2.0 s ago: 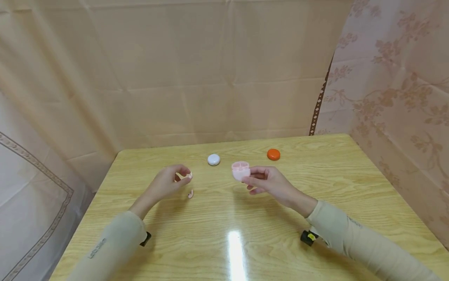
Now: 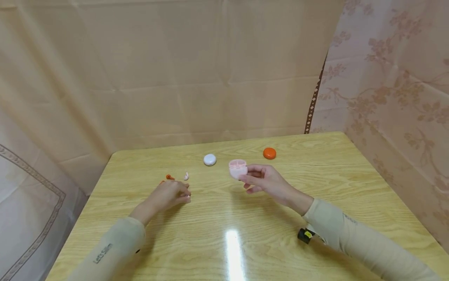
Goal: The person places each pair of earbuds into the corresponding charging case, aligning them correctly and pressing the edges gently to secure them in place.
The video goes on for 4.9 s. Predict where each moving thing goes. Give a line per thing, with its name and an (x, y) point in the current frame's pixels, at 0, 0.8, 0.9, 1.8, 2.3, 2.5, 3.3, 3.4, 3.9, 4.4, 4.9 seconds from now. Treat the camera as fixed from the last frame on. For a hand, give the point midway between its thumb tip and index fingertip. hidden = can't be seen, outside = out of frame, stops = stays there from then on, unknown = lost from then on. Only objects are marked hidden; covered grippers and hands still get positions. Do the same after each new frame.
pink earbud: (188, 197) (188, 197) (188, 198) (193, 189) (194, 183) (194, 181) (196, 172) (197, 171) hidden hidden hidden
left hand: (191, 199) (191, 199) (191, 199) (196, 193) (198, 185) (197, 184) (198, 172) (198, 171) (202, 171) (207, 170) (212, 170)

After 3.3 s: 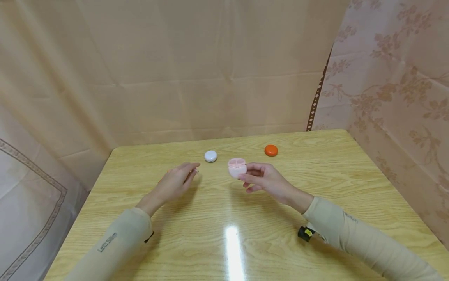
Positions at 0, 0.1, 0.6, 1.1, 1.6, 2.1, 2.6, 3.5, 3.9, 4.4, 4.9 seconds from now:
pink earbud: (197, 169) (198, 168) hidden hidden hidden hidden hidden hidden (236, 165) stops
left hand: (199, 169) (200, 168) (203, 168) (208, 167) (214, 167) (222, 165) (225, 166) (233, 166) (237, 165) stops

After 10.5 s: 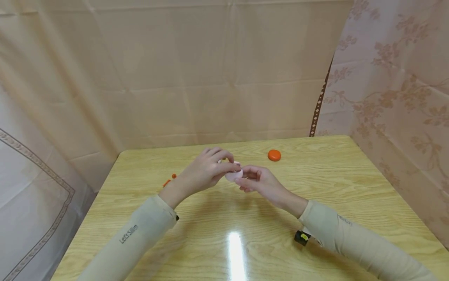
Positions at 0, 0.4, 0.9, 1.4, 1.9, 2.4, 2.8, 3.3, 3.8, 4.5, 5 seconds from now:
pink charging case: (235, 173) (235, 174) (235, 174) (234, 173) (237, 168) (240, 168) (241, 168) (242, 167) (242, 167) (247, 165) (248, 160)
pink earbud: hidden hidden hidden hidden (241, 165) (244, 164) (245, 165) (246, 165) (246, 164) (251, 163) (252, 158)
left hand: (234, 171) (235, 171) (236, 172) (234, 170) (232, 167) (220, 166) (207, 168) (196, 175) stops
right hand: (237, 178) (237, 178) (237, 178) (237, 177) (240, 173) (242, 173) (243, 174) (244, 173) (245, 173) (249, 171) (251, 167)

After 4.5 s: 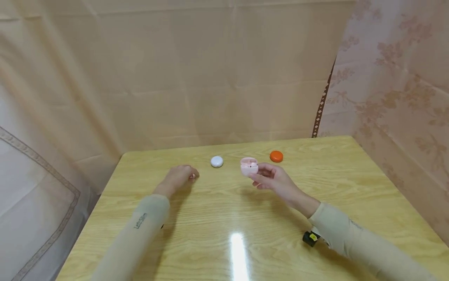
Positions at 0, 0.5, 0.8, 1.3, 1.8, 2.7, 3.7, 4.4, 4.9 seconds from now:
pink earbud: (193, 176) hidden hidden hidden hidden hidden (218, 170) (226, 168) (230, 166)
left hand: (195, 177) (196, 178) (197, 178) (188, 181) (192, 181) (204, 168) (219, 169) (229, 168) (234, 166)

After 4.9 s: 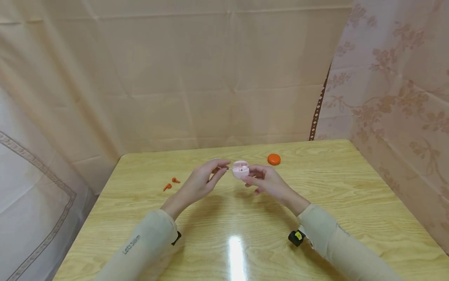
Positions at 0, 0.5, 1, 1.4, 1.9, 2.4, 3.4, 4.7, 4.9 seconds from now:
pink earbud: (226, 168) (232, 168) stops
left hand: (229, 168) (234, 169) (237, 173) (235, 174) (233, 175) (237, 170) (234, 165) stops

